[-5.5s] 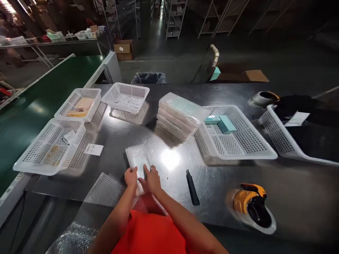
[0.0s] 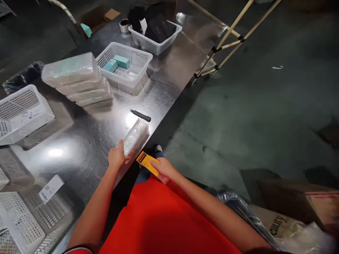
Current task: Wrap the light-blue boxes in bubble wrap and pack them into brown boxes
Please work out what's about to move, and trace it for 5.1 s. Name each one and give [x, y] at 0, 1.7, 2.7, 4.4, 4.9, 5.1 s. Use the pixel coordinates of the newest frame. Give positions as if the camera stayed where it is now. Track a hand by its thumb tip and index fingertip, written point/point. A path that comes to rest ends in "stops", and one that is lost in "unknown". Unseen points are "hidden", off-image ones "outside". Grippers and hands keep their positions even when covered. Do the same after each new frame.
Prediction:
bubble-wrapped light-blue package: [135, 139] [138, 143] [120, 120] [66, 36] [67, 45] [69, 47]
yellow and black tape dispenser: [150, 164] [173, 155] [169, 89] hidden hidden hidden
left hand: [129, 157]/[121, 141] [137, 149]/[129, 142] [119, 130]/[117, 132] [42, 54]/[59, 58] [51, 65]/[76, 75] unknown
right hand: [151, 161]/[153, 168] [157, 150]/[161, 149] [165, 92]/[165, 91] [68, 37]/[74, 53] [67, 50]/[73, 59] [64, 51]/[70, 60]

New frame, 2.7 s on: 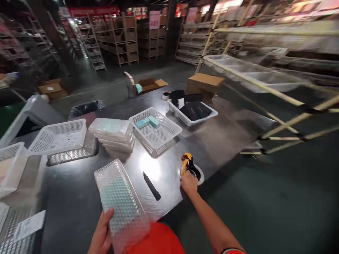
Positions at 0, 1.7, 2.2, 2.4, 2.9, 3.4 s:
bubble-wrapped light-blue package: [121, 203] [116, 115] [113, 119] [114, 120] [114, 119] [112, 121]
left hand: [116, 206]/[115, 204] [97, 116]/[107, 118] [99, 122]/[111, 131] unknown
right hand: [185, 171]/[185, 168] [118, 110]/[118, 117] [114, 115]/[116, 119] [112, 116]/[114, 119] [142, 113]/[140, 111] [144, 125]/[142, 121]

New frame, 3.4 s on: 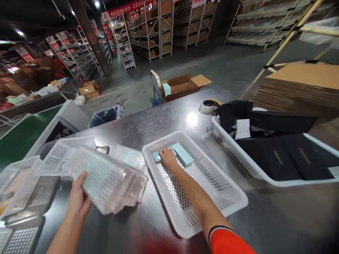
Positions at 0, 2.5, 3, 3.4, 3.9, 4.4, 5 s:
bubble-wrapped light-blue package: [98, 176] [92, 173] stops
pair of light-blue boxes: [173, 155] outside outside outside outside outside outside
left hand: [88, 173]/[88, 166] outside unknown
right hand: [163, 160]/[160, 152] outside outside unknown

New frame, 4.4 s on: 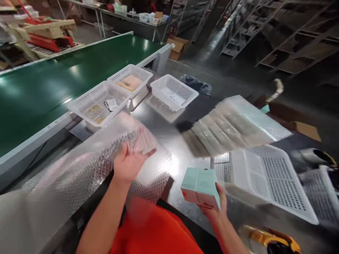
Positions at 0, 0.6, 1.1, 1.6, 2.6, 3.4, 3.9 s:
pair of light-blue boxes: [201, 188] [228, 201] [221, 191] [215, 181] [168, 141] stops
long bubble wrap sheet: [106, 166] [127, 159] [138, 152] [148, 146] [144, 159] [145, 157] [159, 149]
left hand: [123, 140]/[132, 140] [147, 163]/[149, 163] unknown
right hand: [210, 182]/[206, 178] [241, 198]/[234, 196] unknown

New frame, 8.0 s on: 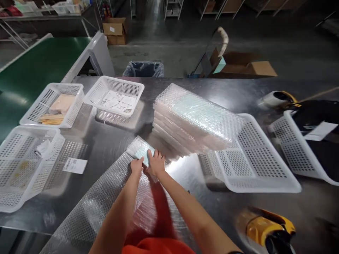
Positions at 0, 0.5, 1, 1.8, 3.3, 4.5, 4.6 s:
pair of light-blue boxes: [144, 155] [142, 157] [135, 164] [136, 169] [137, 169] [127, 192] [124, 194]
long bubble wrap sheet: [109, 208] [104, 213] [94, 221] [89, 233] [92, 223] [78, 239] [74, 241]
right hand: [145, 168]/[149, 151] [144, 163]/[144, 155] [138, 171]/[137, 162] [138, 183]/[139, 161] [134, 184]/[133, 168] [124, 201]/[119, 188] [120, 207]/[115, 194]

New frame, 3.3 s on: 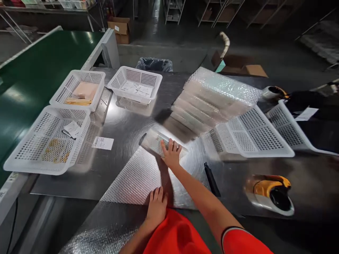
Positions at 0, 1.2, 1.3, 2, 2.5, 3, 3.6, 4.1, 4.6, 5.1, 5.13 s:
pair of light-blue boxes: [163, 145] [158, 162] [156, 163] [149, 166] [164, 150] [164, 153] [156, 159] [172, 149] [164, 160] [166, 156] [167, 157]
long bubble wrap sheet: [127, 190] [118, 201] [116, 202] [120, 199] [126, 193] [127, 191] [123, 200] [131, 196] [122, 204] [130, 197] [133, 196]
left hand: [166, 205]/[166, 193] [155, 200]/[155, 189] [153, 201]/[153, 190] [159, 213]/[158, 198] [169, 207]/[167, 189] [152, 197]/[151, 183] [152, 194]/[154, 183] [170, 199]/[169, 186] [163, 210]/[163, 193] [161, 211]/[165, 195] [161, 212]/[165, 196]
right hand: [161, 158]/[160, 144] [156, 170]/[151, 159] [154, 174]/[147, 164] [148, 179]/[149, 156] [161, 159]/[165, 141] [158, 166]/[158, 150] [160, 174]/[154, 156] [172, 157]/[165, 144] [160, 169]/[154, 157] [163, 169]/[160, 154] [164, 169]/[162, 154]

